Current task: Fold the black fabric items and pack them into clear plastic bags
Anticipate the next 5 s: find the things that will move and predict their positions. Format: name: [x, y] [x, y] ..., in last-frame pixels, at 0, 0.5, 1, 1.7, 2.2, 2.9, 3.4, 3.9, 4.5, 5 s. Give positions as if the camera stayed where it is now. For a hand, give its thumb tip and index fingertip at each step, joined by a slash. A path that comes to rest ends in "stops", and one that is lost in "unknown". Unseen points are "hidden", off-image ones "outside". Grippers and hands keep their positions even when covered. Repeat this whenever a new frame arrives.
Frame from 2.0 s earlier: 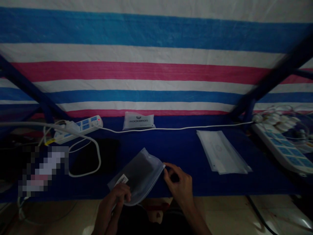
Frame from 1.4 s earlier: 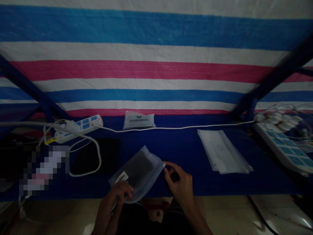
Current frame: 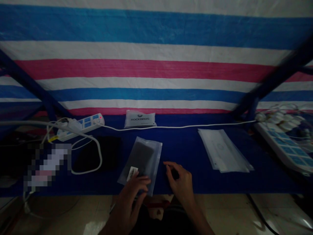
clear plastic zip bag: [142, 164] [147, 167] [152, 171] [154, 173] [155, 171] [153, 171] [154, 151] [154, 151] [153, 168] [166, 171]
black fabric item: [139, 161] [144, 164] [149, 168] [152, 172] [165, 169] [193, 160] [148, 177] [94, 149] [99, 153] [101, 152]
left hand: [142, 192]/[148, 190] [135, 170]/[137, 157] [135, 167]/[139, 160] [138, 171]/[143, 164] [138, 168]/[143, 162] [136, 168]/[140, 159] [143, 179]/[139, 162] [89, 148]/[86, 146] [91, 153]/[90, 145] [92, 163]/[87, 148]
right hand: [168, 166]/[163, 164] [162, 167]/[160, 166] [163, 168]/[161, 164] [152, 164]/[153, 168] [165, 163]/[167, 168] [194, 157]/[194, 160] [151, 175]/[149, 172] [156, 170]/[154, 170] [156, 196]/[148, 176] [181, 195]/[165, 177]

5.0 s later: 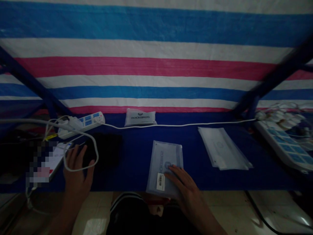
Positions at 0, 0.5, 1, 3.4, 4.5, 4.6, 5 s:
clear plastic zip bag: [166, 168] [242, 159] [248, 156] [223, 149] stops
clear plastic zip bag: [140, 117] [140, 117] [140, 117] [140, 117] [155, 120] [156, 134] [154, 159]
left hand: [93, 161]/[88, 146] [116, 174]/[119, 165] [118, 171]/[122, 163] [123, 166]/[129, 162] [150, 124]/[152, 127] [153, 141]/[157, 144] [151, 178]/[154, 182]
right hand: [181, 192]/[165, 174] [237, 168]/[239, 170] [227, 163]/[224, 166] [219, 166]/[222, 177] [195, 163]/[197, 176] [195, 163]/[198, 176] [189, 161]/[188, 167]

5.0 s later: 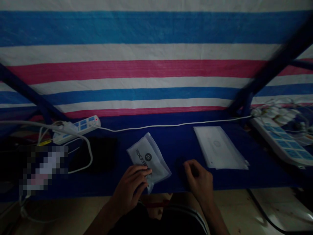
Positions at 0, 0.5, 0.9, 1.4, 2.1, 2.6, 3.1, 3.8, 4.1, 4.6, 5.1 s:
clear plastic zip bag: [149, 161] [148, 166] [146, 174] [145, 175] [149, 172] [149, 169] [151, 167] [153, 167] [153, 167] [152, 165] [154, 163]
left hand: [145, 181]/[150, 184] [149, 149]/[152, 142] [151, 142]/[154, 141] [150, 143]/[151, 145] [146, 140]/[146, 141] [144, 138]/[144, 140] [141, 136]/[145, 135] [146, 155]/[148, 146] [137, 152]/[142, 149] [137, 154]/[141, 152] [143, 158]/[147, 152]
right hand: [184, 161]/[184, 167] [146, 181]/[150, 158] [156, 155]/[155, 153] [151, 145]/[152, 147] [161, 162]/[161, 166] [172, 179]/[175, 184] [168, 162]/[166, 167] [164, 163]/[163, 162] [163, 160]/[162, 160] [163, 160]/[163, 158] [161, 158]/[161, 160]

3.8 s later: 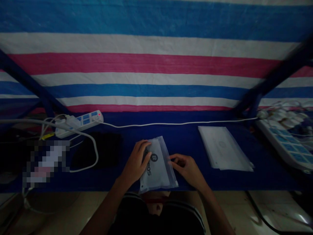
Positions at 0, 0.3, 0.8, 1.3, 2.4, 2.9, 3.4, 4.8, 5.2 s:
clear plastic zip bag: [156, 165] [157, 165] [156, 163] [158, 161] [161, 162] [162, 162] [161, 163] [161, 162] [163, 161]
black fabric item: hidden hidden hidden hidden [180, 156] [196, 156] [199, 156] [101, 148] [99, 148]
left hand: [149, 152]/[152, 144] [141, 149]/[145, 146] [141, 151]/[144, 149] [146, 156]/[151, 150] [149, 156]/[155, 151] [149, 155]/[154, 150] [149, 155]/[154, 150] [113, 150]/[111, 137] [116, 152]/[113, 136]
right hand: [168, 161]/[166, 160] [167, 158]/[165, 158] [167, 159]/[166, 157] [165, 156]/[164, 158] [167, 157]/[173, 165] [196, 153]/[206, 166] [199, 157]/[205, 167] [164, 181]/[162, 165] [163, 194]/[161, 166]

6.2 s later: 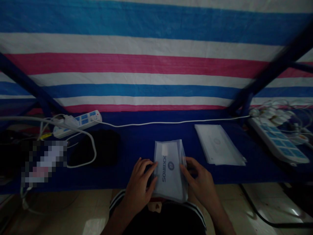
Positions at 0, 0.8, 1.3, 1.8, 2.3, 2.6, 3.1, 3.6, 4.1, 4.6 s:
clear plastic zip bag: [170, 170] [218, 143] stops
left hand: [154, 176]/[159, 163] [156, 179]/[161, 166] [154, 161]/[155, 147] [153, 156]/[151, 138] [153, 156]/[153, 141] stops
right hand: [179, 164]/[179, 161] [225, 138]/[234, 134] [163, 153]/[165, 139] [157, 154]/[165, 137] [157, 154]/[163, 138] stops

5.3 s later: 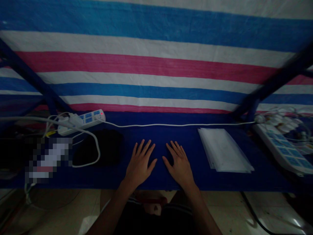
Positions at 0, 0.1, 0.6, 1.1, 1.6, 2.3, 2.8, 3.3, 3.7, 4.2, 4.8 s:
black fabric item: [101, 146] [101, 146] [101, 146] [101, 146] [102, 147] [114, 145] [145, 149] [151, 149] [161, 160] [161, 163] [160, 159]
left hand: [155, 159]/[156, 145] [155, 158]/[156, 144] [156, 158]/[156, 145] [149, 159]/[155, 156] [107, 150]/[105, 148] [113, 147]/[112, 136] [141, 147]/[144, 140] [147, 161]/[154, 151] [149, 166]/[161, 159] [152, 161]/[156, 157] [148, 152]/[146, 139]
right hand: [164, 156]/[166, 143] [165, 156]/[166, 144] [193, 161]/[190, 157] [204, 159]/[211, 151] [206, 159]/[218, 150] [210, 159]/[219, 151] [211, 160]/[218, 152] [211, 162]/[215, 153] [169, 171]/[164, 154] [172, 162]/[168, 160] [166, 141]/[165, 141]

